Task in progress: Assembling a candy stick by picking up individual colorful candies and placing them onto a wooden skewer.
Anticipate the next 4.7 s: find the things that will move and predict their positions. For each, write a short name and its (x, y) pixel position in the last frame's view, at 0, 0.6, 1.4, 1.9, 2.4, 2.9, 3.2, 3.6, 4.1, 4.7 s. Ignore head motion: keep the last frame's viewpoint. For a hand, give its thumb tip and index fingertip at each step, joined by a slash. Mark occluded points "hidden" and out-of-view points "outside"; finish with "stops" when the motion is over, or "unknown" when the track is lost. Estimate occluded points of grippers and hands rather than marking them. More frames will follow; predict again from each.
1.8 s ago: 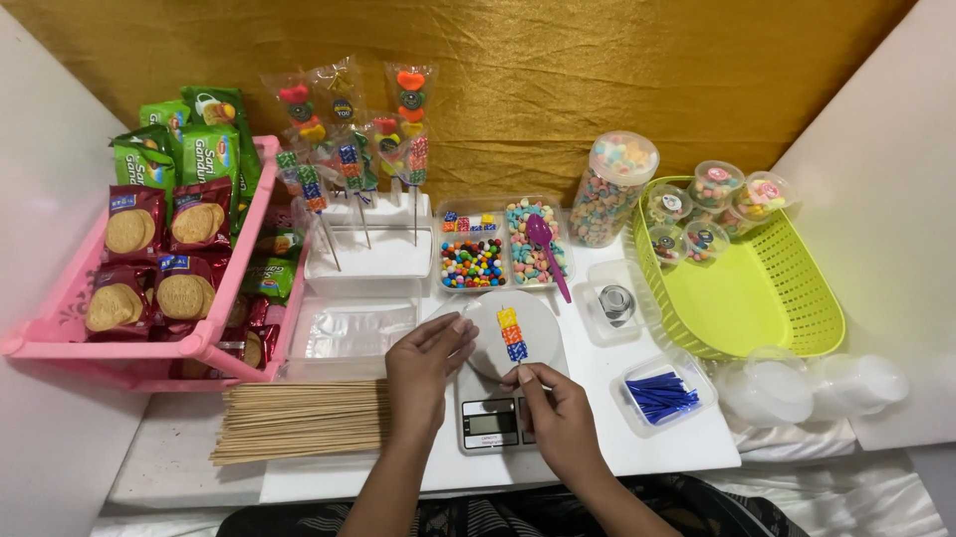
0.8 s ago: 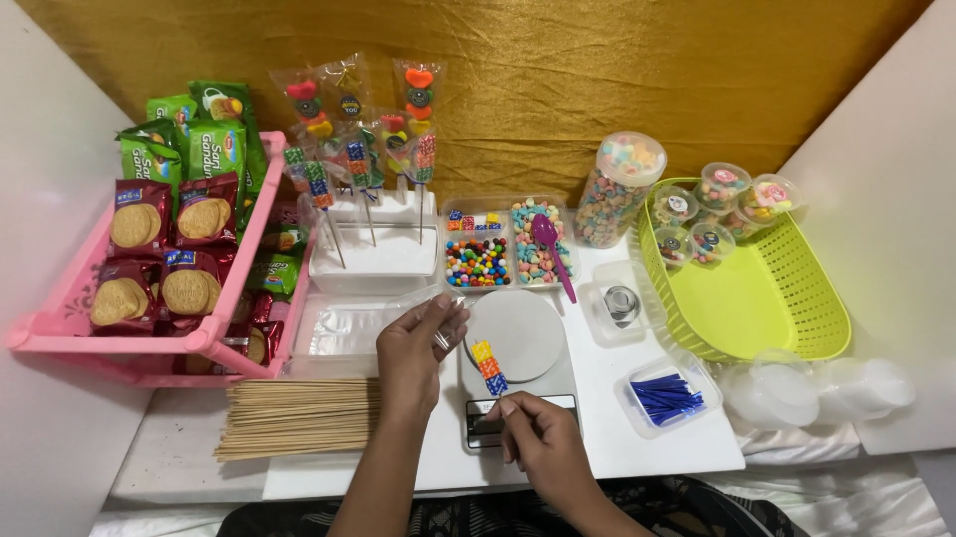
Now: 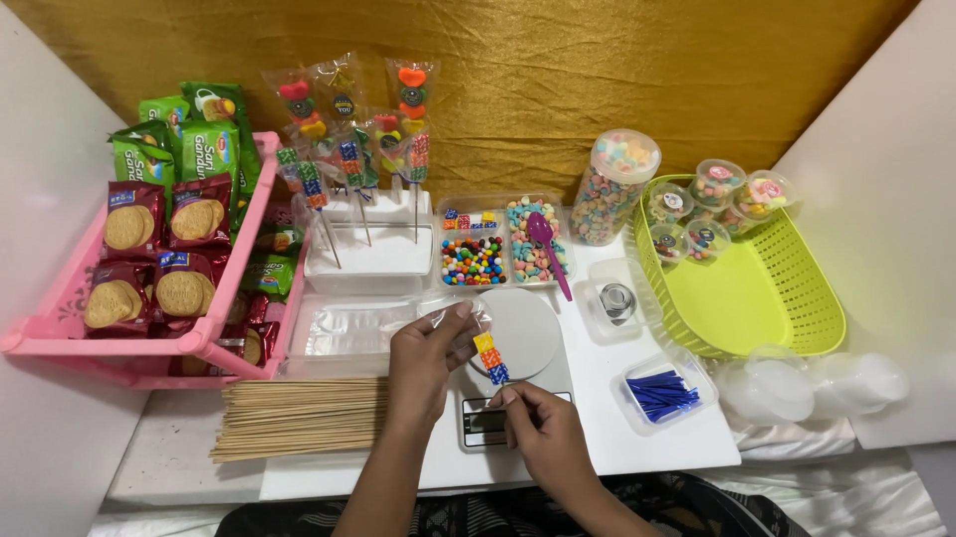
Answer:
wooden skewer with yellow, orange and blue candies: (497, 374) (496, 373) (499, 345) (496, 330) (486, 314) (507, 306) stops
small clear plastic bag: (460, 322) (475, 324) (480, 307) (482, 300) (477, 298) (503, 297) stops
left hand: (466, 307)/(471, 307) (473, 309)/(479, 312) (501, 327)/(495, 330) (519, 342)/(517, 335) (522, 348)/(519, 341) (534, 352)/(535, 336) (500, 323)/(516, 318) (501, 326)/(520, 317) (506, 327)/(525, 318) (510, 338)/(522, 331)
right hand: (506, 393)/(491, 410) (507, 391)/(492, 413) (511, 379)/(495, 391) (512, 381)/(504, 399) (522, 386)/(520, 416) (533, 382)/(524, 411) stops

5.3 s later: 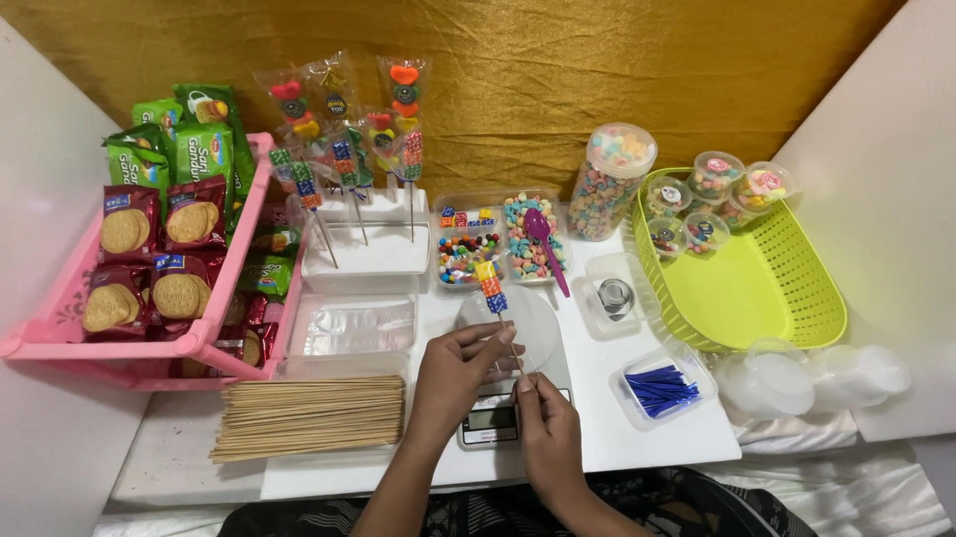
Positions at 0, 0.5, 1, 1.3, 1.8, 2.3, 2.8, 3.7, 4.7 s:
wooden skewer with yellow, orange and blue candies: (497, 304) (497, 305) (493, 308) (493, 308) (488, 310) (498, 316) (493, 321) (488, 343) (505, 339)
small clear plastic bag: (494, 300) (494, 301) (490, 303) (490, 305) (486, 306) (497, 314) (492, 320) (487, 349) (505, 342)
left hand: (511, 333)/(516, 328) (509, 342)/(513, 321) (510, 341)/(512, 341) (511, 344)/(517, 341) (505, 343)/(507, 342) (515, 349)/(517, 347) (499, 343)/(480, 343) (486, 367)/(499, 364) (507, 357)/(486, 320)
right hand: (524, 380)/(520, 411) (522, 380)/(520, 415) (521, 383)/(516, 415) (522, 383)/(516, 415) (540, 377)/(524, 365) (518, 367)/(510, 396) (515, 377)/(515, 411) (511, 402)/(506, 436) (531, 399)/(531, 364)

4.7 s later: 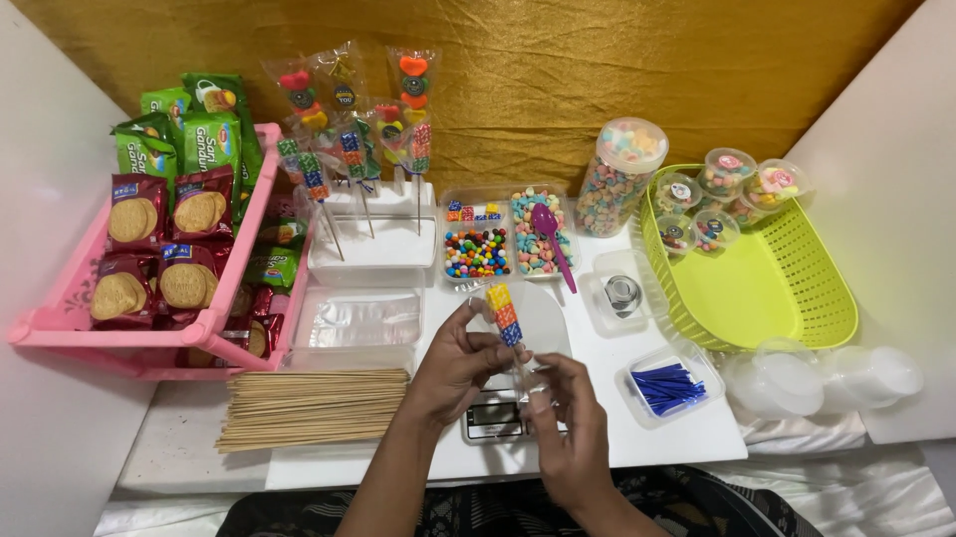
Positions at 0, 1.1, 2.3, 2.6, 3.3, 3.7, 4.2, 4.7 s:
wooden skewer with yellow, orange and blue candies: (511, 334) (522, 344) (527, 338) (522, 341) (541, 338) (545, 336) (544, 337) (509, 324)
small clear plastic bag: (511, 337) (519, 338) (522, 323) (517, 325) (538, 321) (542, 319) (543, 320) (513, 308)
left hand: (512, 353)/(492, 315) (525, 361)/(506, 343) (546, 353)/(551, 351) (535, 350)/(554, 342) (547, 354)/(566, 360) (537, 352)/(571, 354) (543, 351)/(558, 372) (505, 348)/(512, 355)
right hand: (537, 395)/(537, 360) (534, 380)/(518, 362) (536, 373)/(546, 382) (531, 376)/(536, 380) (546, 375)/(543, 382) (549, 373)/(544, 374) (548, 374)/(543, 374) (667, 379)/(657, 372)

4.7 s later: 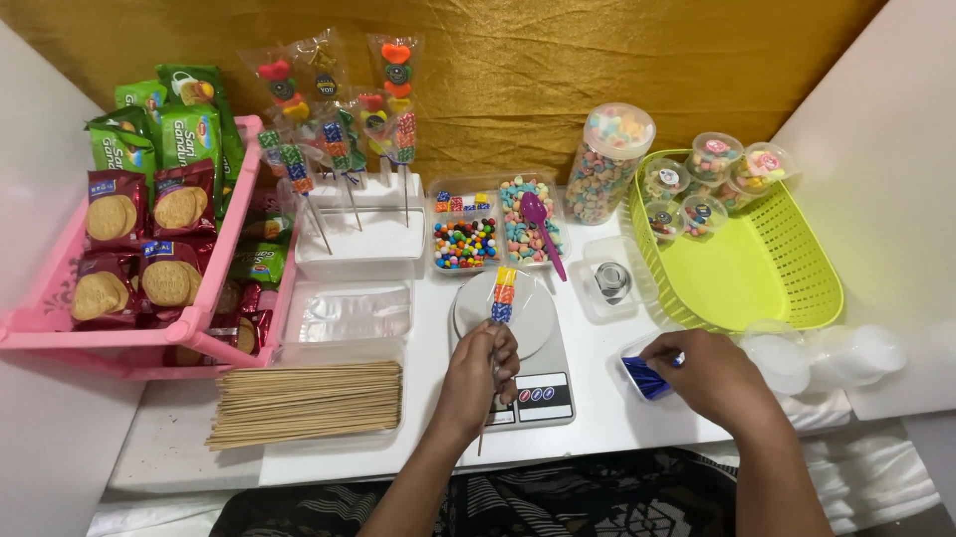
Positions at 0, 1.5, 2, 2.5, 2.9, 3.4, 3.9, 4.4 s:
blue twist tie: hidden (625, 341) (591, 348) (560, 354) (578, 342) (582, 339) (576, 356) (575, 368)
blue twist tie: hidden (538, 394) (538, 394) (538, 394) (545, 393) (565, 360) hidden hidden
left hand: (497, 338)/(504, 345) (512, 321)/(523, 342) stops
right hand: (658, 363)/(649, 357) (623, 340)/(621, 347) (649, 360)/(646, 368) (552, 368)/(556, 360) (547, 367)/(578, 354) (554, 353)/(575, 364) (585, 368)/(593, 385) (595, 381)/(600, 388)

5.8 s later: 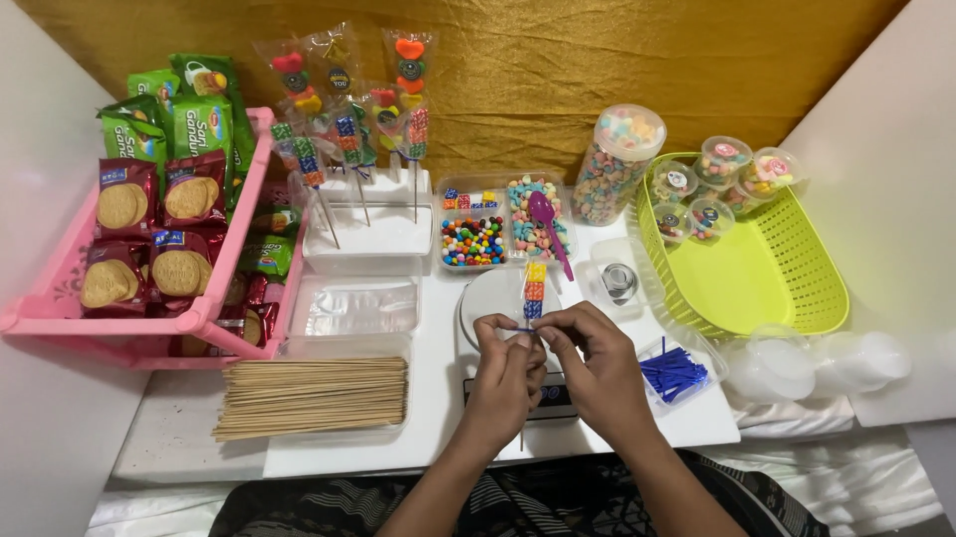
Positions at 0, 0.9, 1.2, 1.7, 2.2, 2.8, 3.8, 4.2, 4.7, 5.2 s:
wooden skewer with yellow, orange and blue candies: (532, 310) (541, 325) (539, 328) (546, 337) (564, 350) (550, 336) (543, 330) (534, 326) (525, 322) (527, 322)
small clear plastic bag: (535, 292) (544, 305) (542, 309) (549, 316) (572, 329) (555, 315) (546, 309) (535, 307) (525, 302) (528, 302)
blue twist tie: (527, 331) (530, 339) (528, 340) (527, 337) (554, 360) (544, 351) (541, 345) (532, 341) stops
left hand: (527, 335)/(519, 338) (526, 334)/(528, 355) (524, 333)/(526, 357) (530, 336)/(534, 360) (546, 347)/(568, 337) (536, 339)/(544, 358) (538, 353)/(539, 353) (529, 347)/(532, 350) (521, 342)/(524, 345) (522, 341)/(526, 343)
right hand: (548, 329)/(534, 329) (549, 337)/(559, 324) (548, 339)/(556, 330) (548, 340)/(530, 328) (562, 347)/(541, 344) (553, 340)/(533, 335) (546, 335)/(533, 338) (541, 332)/(536, 342) (542, 337)/(536, 330) (545, 334)/(539, 331)

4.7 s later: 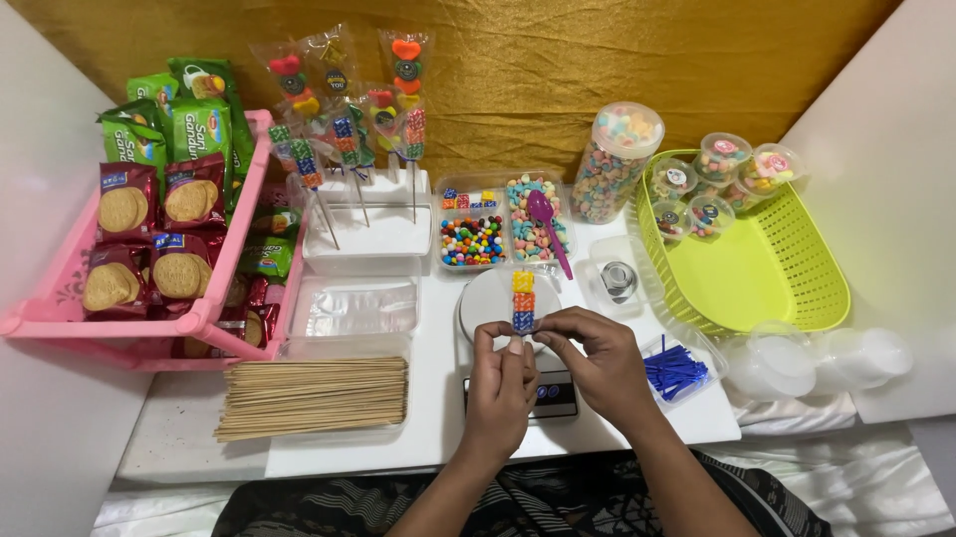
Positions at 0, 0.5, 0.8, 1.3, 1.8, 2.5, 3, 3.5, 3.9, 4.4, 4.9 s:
wooden skewer with yellow, orange and blue candies: (523, 321) (526, 321) (525, 321) (522, 321) (518, 321) (515, 320) (520, 322) (538, 327) (540, 327) (532, 345) (532, 350)
small clear plastic bag: (523, 301) (526, 301) (525, 301) (523, 302) (518, 301) (514, 300) (520, 302) (541, 306) (545, 306) (536, 321) (535, 324)
blue twist tie: (524, 334) (529, 334) (529, 336) (529, 341) (531, 342) (526, 337) (527, 337) (531, 346) (534, 342) (532, 360) (531, 363)
left hand: (519, 341)/(522, 344) (520, 340)/(525, 342) (521, 339)/(527, 345) (517, 342)/(517, 338) (517, 341)/(523, 344) (512, 338)/(520, 341) (518, 341)/(524, 347) (529, 349)/(535, 359) (531, 350)/(531, 350) (511, 347)/(518, 356) (511, 350)/(519, 358)
right hand: (541, 336)/(534, 329) (543, 333)/(538, 330) (544, 334)/(539, 328) (541, 334)/(536, 337) (542, 338)/(545, 324) (545, 347)/(538, 337) (543, 347)/(535, 334) (545, 342)/(540, 337) (542, 346)/(543, 340) (548, 354)/(571, 352) (546, 354)/(576, 359)

